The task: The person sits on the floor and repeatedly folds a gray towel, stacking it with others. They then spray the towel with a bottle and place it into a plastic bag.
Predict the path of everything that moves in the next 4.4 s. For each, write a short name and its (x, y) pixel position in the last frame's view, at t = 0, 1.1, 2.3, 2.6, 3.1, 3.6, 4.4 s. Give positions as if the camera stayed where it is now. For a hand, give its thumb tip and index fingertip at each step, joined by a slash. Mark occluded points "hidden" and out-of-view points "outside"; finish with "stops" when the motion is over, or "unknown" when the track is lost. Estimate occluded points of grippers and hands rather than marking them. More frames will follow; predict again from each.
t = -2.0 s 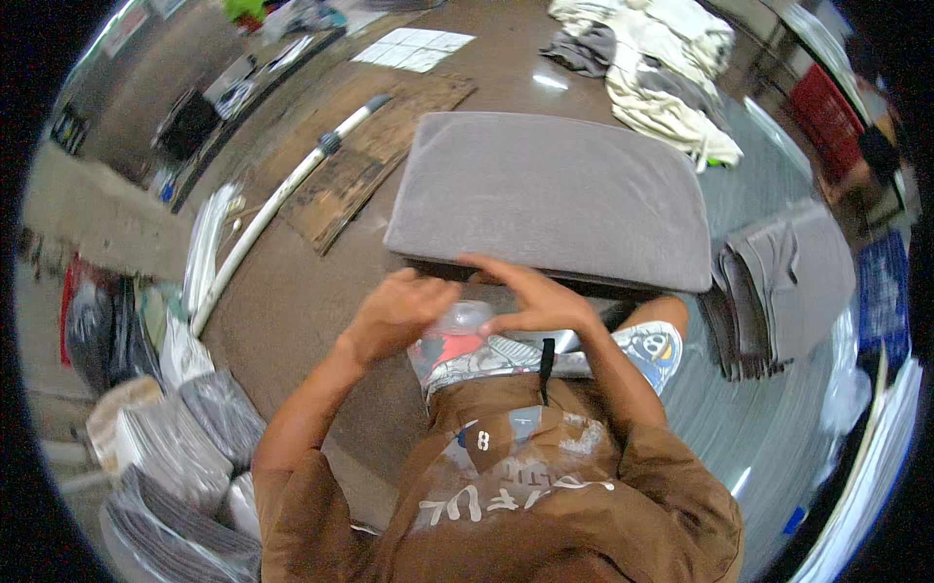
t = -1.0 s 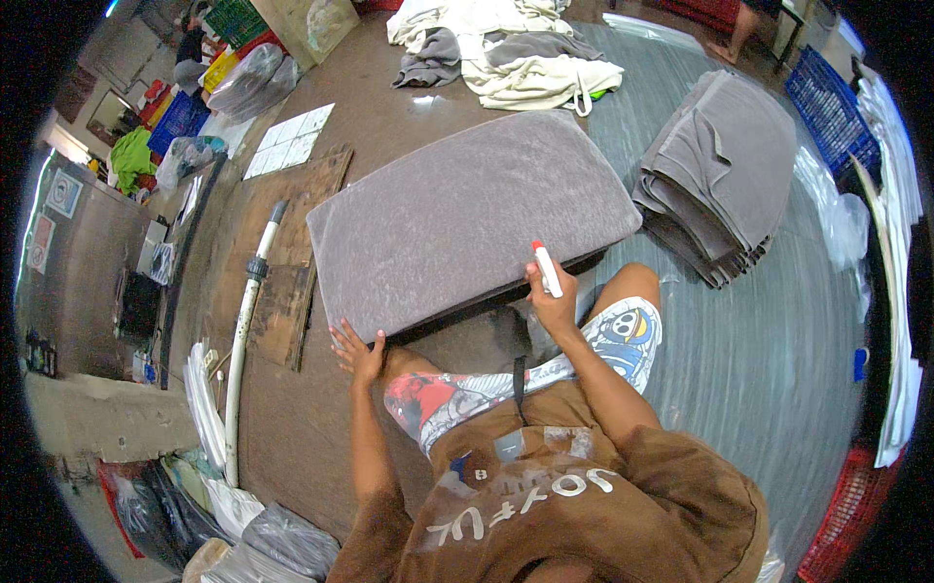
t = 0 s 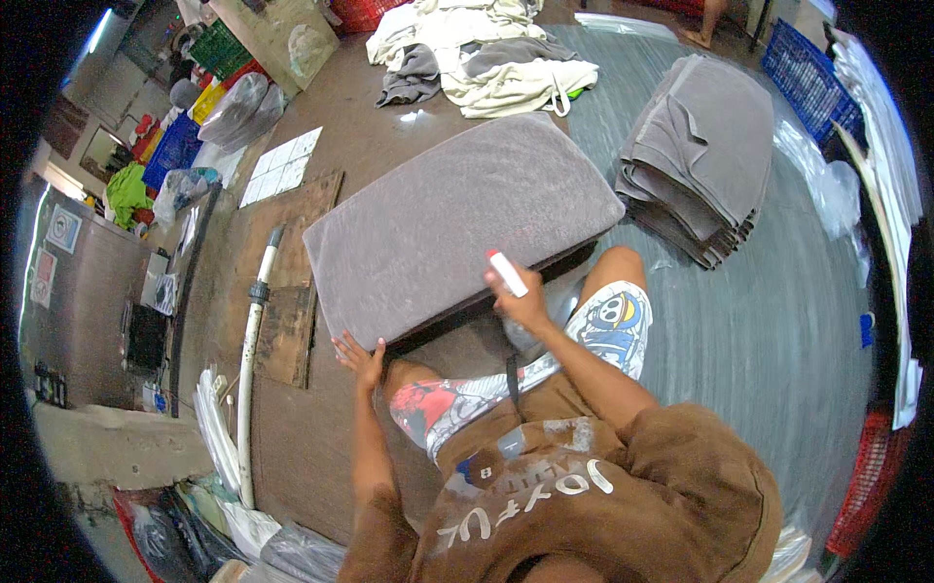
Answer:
stack of folded gray towels: (460, 226) (460, 226) (460, 226) (460, 226) (458, 232) (463, 236) (491, 244)
spray bottle with white and red nozzle: (517, 306) (426, 355) (409, 559) (412, 562) (409, 560) stops
left hand: (383, 342)/(341, 332) (370, 333)/(345, 324) (404, 545)/(404, 552) (439, 506)/(443, 511) (320, 325)/(322, 337) (382, 343)/(378, 355) (409, 301)/(407, 314)
right hand: (491, 280)/(494, 282) (437, 342)/(443, 336) (508, 213)/(515, 183) (535, 235)/(547, 204) (574, 209)/(591, 185) (576, 173)/(579, 152) (541, 174)/(538, 189)

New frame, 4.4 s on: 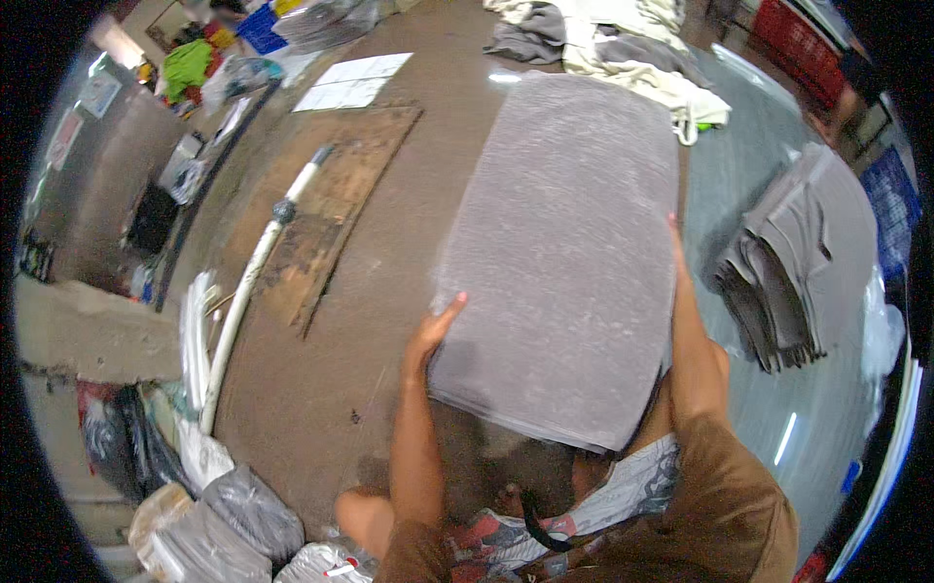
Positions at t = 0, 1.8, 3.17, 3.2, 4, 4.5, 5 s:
stack of folded gray towels: (566, 259) (526, 241) stops
clear plastic bag: hidden hidden hidden hidden (211, 347) (118, 341) (34, 293)
left hand: (458, 304)/(445, 311) outside (176, 440)/(182, 447) (173, 428)/(178, 434) (201, 383)/(204, 383) (105, 346)/(107, 343) (38, 270)/(40, 261)
right hand: (664, 213)/(645, 222) (585, 528)/(576, 533) (149, 351)/(184, 348) (145, 350)/(179, 342) (135, 380)/(155, 358) (135, 402)/(150, 399) unknown

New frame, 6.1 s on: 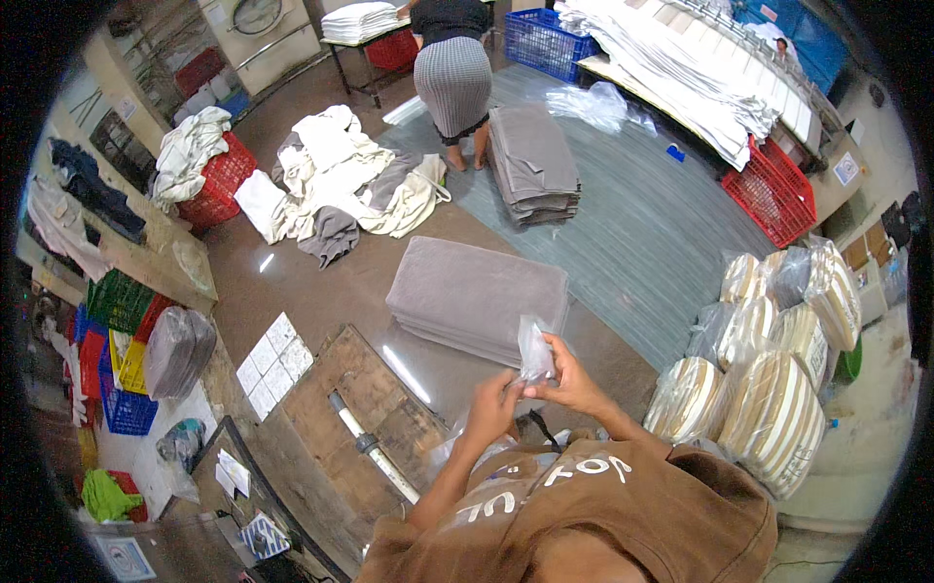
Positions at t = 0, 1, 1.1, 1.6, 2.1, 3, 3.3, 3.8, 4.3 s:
clear plastic bag: (522, 376) (539, 255) (546, 250) (571, 260) (580, 273) (596, 298) (591, 300) (592, 300) (596, 292)
left hand: (521, 385)/(519, 384) (505, 280)/(498, 288) (519, 275)/(515, 283) (547, 248)/(546, 261) (551, 251)/(551, 268) (587, 254)/(582, 265) (584, 255)/(582, 269) (579, 258)/(577, 262) (566, 260)/(565, 266)
right hand: (531, 372)/(535, 348) (552, 194)/(552, 196) (551, 199)/(546, 198) (567, 251)/(547, 244) (565, 251)/(547, 235) (574, 235)/(572, 237) (575, 250)/(576, 254) (575, 237)/(569, 231) (586, 262)/(579, 257)

